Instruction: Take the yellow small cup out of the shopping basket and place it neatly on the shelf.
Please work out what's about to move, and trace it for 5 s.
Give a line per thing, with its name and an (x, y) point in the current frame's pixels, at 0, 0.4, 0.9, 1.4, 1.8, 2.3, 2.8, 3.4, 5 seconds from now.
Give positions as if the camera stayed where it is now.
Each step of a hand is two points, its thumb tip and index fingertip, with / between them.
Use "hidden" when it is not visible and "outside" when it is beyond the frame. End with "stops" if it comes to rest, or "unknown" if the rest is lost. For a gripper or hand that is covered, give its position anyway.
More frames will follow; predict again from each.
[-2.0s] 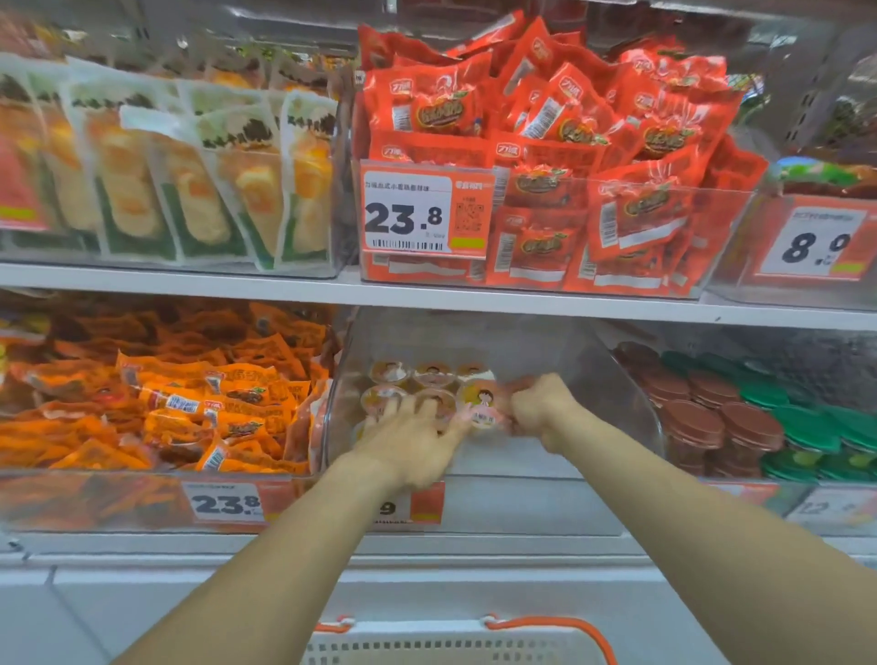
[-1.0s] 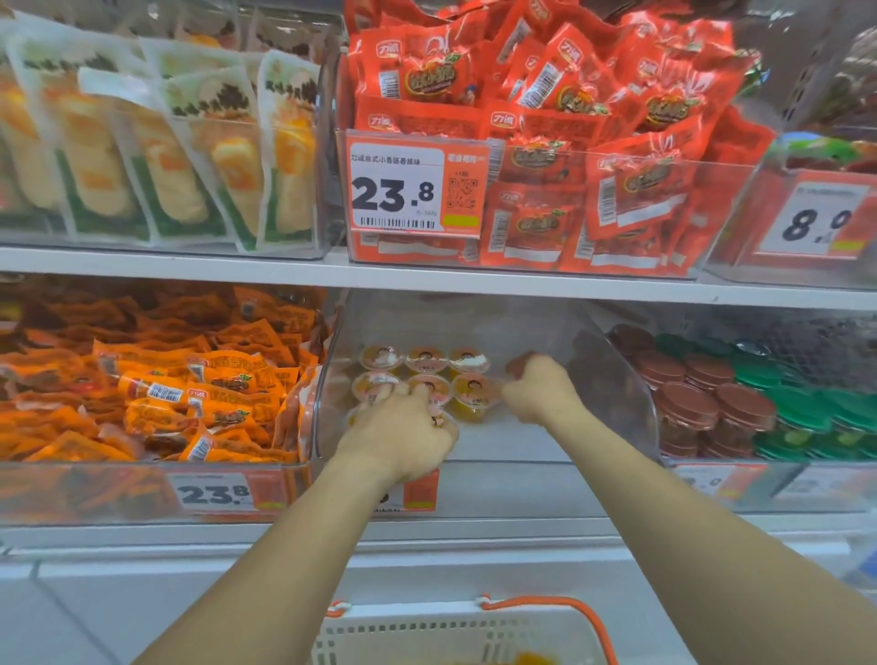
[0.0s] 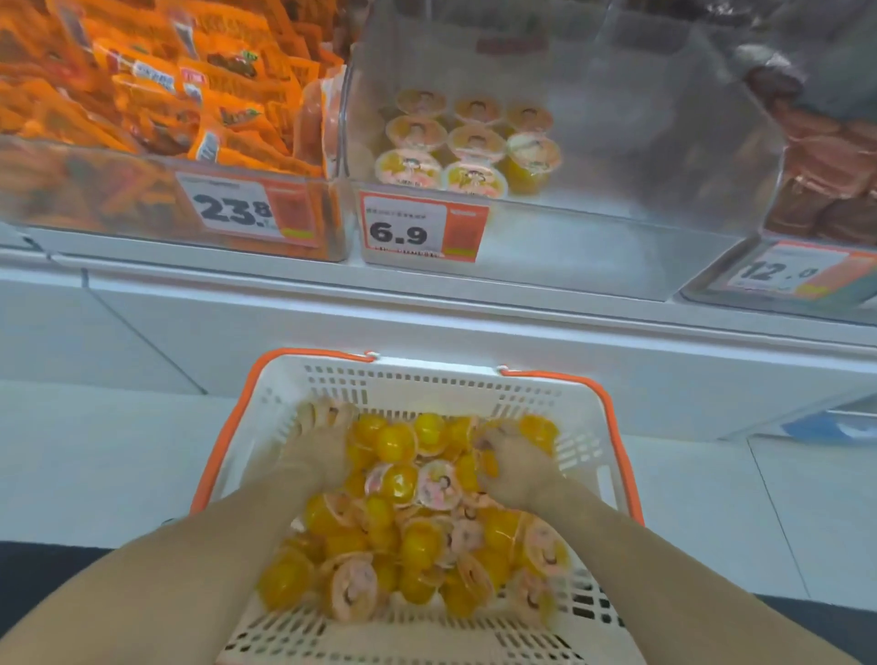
yellow jelly cup with pink lid: hidden (482, 454) (423, 421) (431, 293) (493, 174) (574, 180) (541, 205) (531, 203) (534, 199)
yellow jelly cup with pink lid: hidden (342, 420) (367, 426) (383, 366) (496, 274) (486, 139) (467, 111) (462, 114) (603, 143)
left hand: (346, 455)/(346, 403) (361, 430)/(334, 401) (390, 407)/(402, 412) (408, 263)/(467, 335) (541, 172)/(531, 166) (534, 117)/(504, 133) (476, 100)/(480, 98) (475, 101)/(463, 98) (559, 187)/(540, 138)
right hand: (477, 469)/(476, 445) (476, 484)/(476, 421) (407, 429)/(431, 401) (411, 357)/(382, 205) (535, 184)/(532, 207) (598, 167)/(610, 179) (576, 189)/(579, 198) (568, 204)/(562, 212) (601, 164)/(601, 157)

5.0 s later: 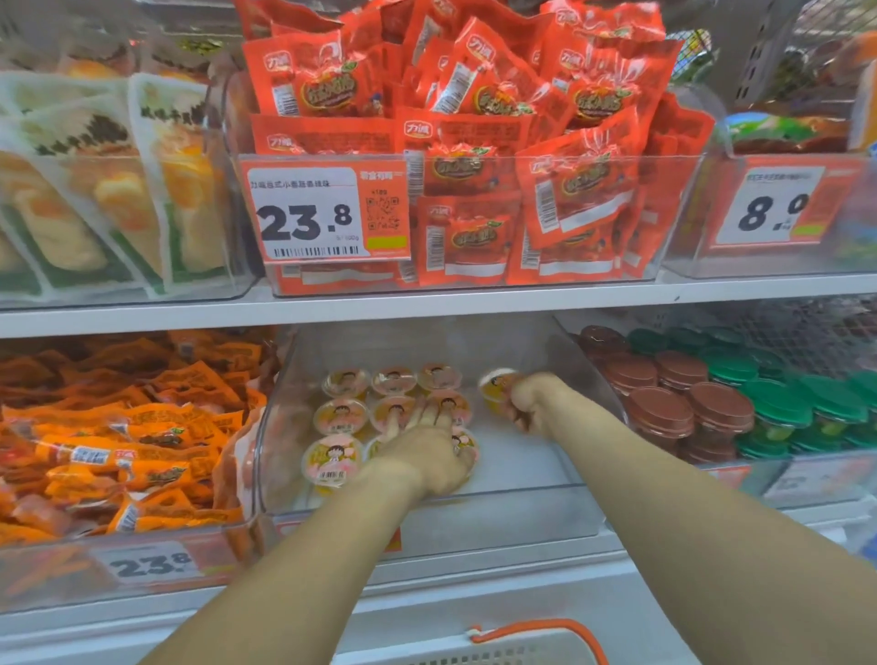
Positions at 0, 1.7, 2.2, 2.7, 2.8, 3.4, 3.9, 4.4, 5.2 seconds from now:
yellow jelly cup with pink lid: (499, 389) (483, 375) stops
yellow jelly cup with pink lid: hidden hidden hidden outside outside (405, 623) (387, 521) (502, 413) (496, 411)
yellow jelly cup with pink lid: hidden hidden outside outside outside outside (360, 647) (371, 454) (404, 412)

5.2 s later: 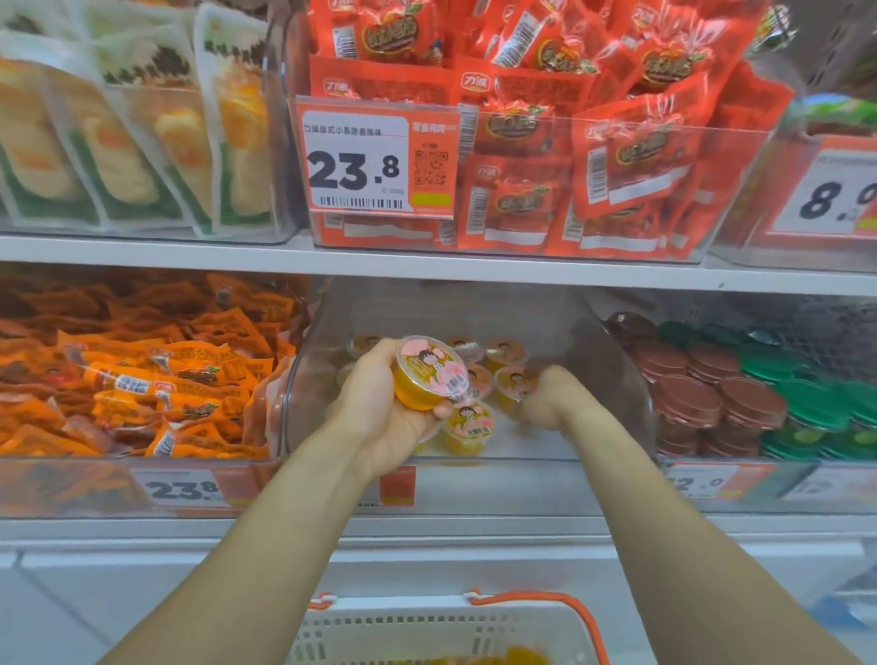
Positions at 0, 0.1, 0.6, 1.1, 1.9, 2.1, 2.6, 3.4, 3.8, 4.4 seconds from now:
yellow jelly cup with pink lid: (429, 374) (436, 376) (463, 392) (529, 401) (527, 426) (524, 426) (517, 426) (515, 423) (516, 427) (517, 433)
left hand: (419, 345)/(453, 359) (424, 346)/(459, 360) (449, 361)/(479, 382) (506, 364)/(472, 356) (478, 432)/(485, 384) (476, 433)/(485, 384) (474, 430)/(481, 384) (485, 409)/(483, 370) (428, 495)/(446, 498) outside
right hand: (497, 411)/(520, 400) (505, 415)/(518, 397) (521, 387)/(535, 392) (539, 399)/(552, 404) (556, 428)/(562, 419) (548, 421)/(548, 400) (539, 420)/(534, 412) (511, 412)/(505, 385) (494, 390)/(484, 405) outside

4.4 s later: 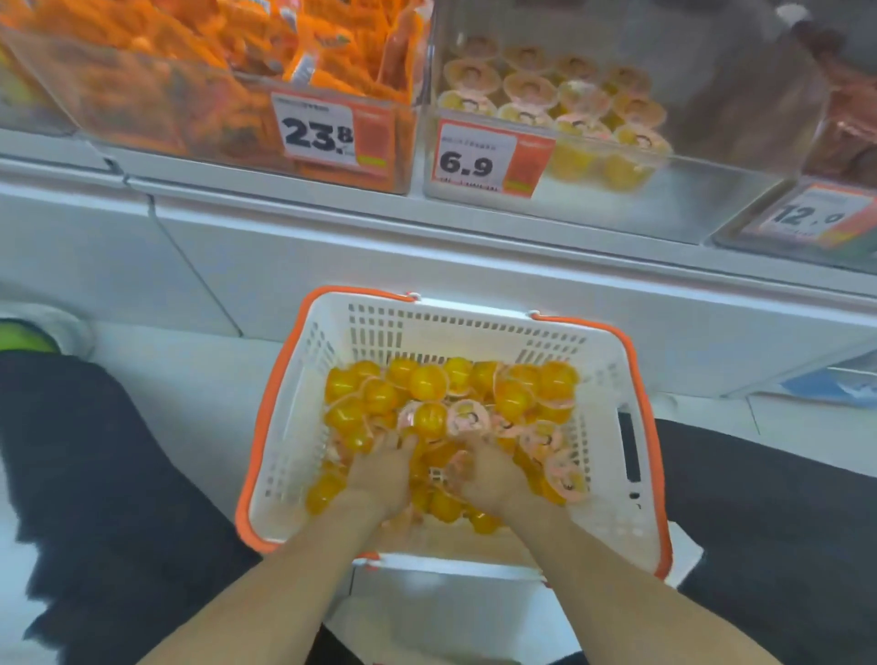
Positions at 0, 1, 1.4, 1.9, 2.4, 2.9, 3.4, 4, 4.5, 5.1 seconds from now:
yellow jelly cup with pink lid: hidden (451, 436) (435, 403) (433, 351) (466, 291) (545, 114) (468, 140) hidden hidden hidden
yellow jelly cup with pink lid: hidden (380, 463) (379, 429) (393, 430) (473, 370) (484, 298) (450, 294) (466, 221) (591, 9) (590, 86)
left hand: (399, 484)/(413, 432) (366, 455)/(363, 455) (366, 416)/(372, 424) (396, 340)/(447, 375) (493, 311)/(487, 299) (455, 216)/(501, 269) (449, 234)/(468, 278) (468, 207)/(462, 213) outside (547, 15)/(514, 83)
right hand: (455, 471)/(457, 440) (458, 432)/(459, 431) (448, 391)/(450, 387) (444, 374)/(441, 357) (486, 291)/(496, 296) (591, 78)/(578, 64) (479, 108)/(472, 100) (520, 36)/(528, 83) (603, 81)/(601, 78) (609, 62)/(621, 51)

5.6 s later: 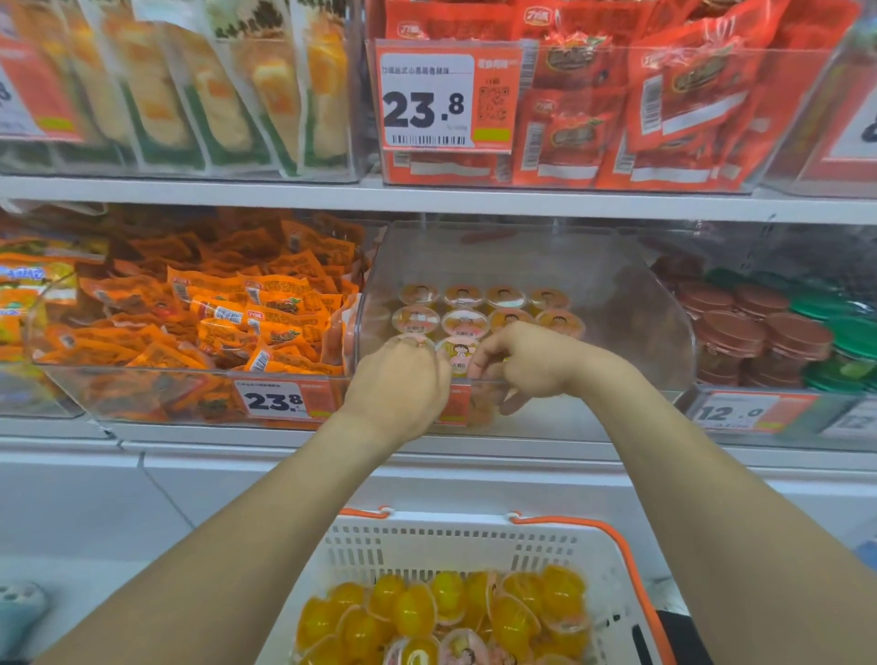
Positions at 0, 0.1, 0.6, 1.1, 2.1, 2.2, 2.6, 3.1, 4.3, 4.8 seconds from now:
yellow jelly cup with pink lid: hidden hidden hidden hidden outside outside (417, 619) (458, 462) (521, 406) (521, 406)
yellow jelly cup with pink lid: hidden hidden hidden hidden outside outside outside (435, 551) (469, 341) (531, 333)
left hand: (432, 348)/(428, 365) (433, 351)/(427, 368) (441, 343)/(428, 351) (419, 609)/(411, 606) outside outside (382, 629)/(404, 646) (438, 486)/(432, 530) (454, 302)/(480, 316) (527, 279)/(554, 314)
right hand: (493, 371)/(476, 384) (490, 369)/(472, 383) (472, 360)/(472, 382) (452, 490)/(480, 523) outside/(454, 633) outside/(451, 635) outside/(393, 590) (462, 437)/(479, 443) (526, 357)/(543, 380) (549, 313)/(545, 307)

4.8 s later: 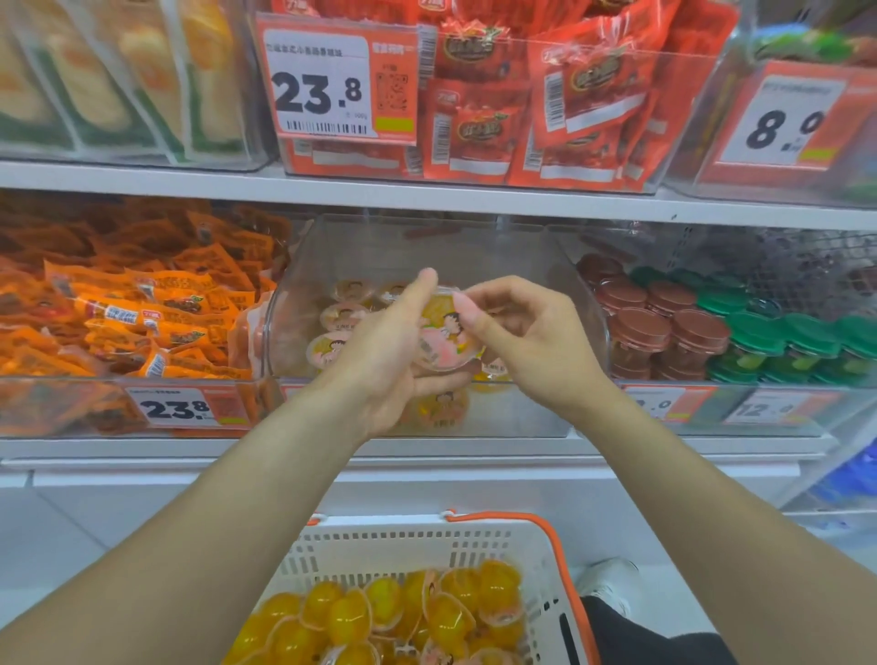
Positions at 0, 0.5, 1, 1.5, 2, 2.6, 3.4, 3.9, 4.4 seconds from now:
yellow jelly cup with pink lid: (444, 332) (500, 395) (501, 407) stops
yellow jelly cup with pink lid: hidden hidden hidden hidden hidden hidden (444, 616) (431, 623) (409, 578)
left hand: (439, 277)/(469, 312) (436, 365)/(451, 370) (456, 388)/(451, 381) (452, 378)/(454, 376) (433, 380)/(442, 376) (444, 379)/(447, 386) outside/(358, 638) outside/(353, 661) (365, 557)/(420, 593)
right hand: (462, 311)/(460, 305) (493, 369)/(495, 367) (502, 363)/(508, 376) (494, 349)/(524, 379) (493, 352)/(519, 381) (498, 349)/(521, 377) (446, 629)/(446, 583) (409, 637)/(440, 594) (447, 625)/(404, 567)

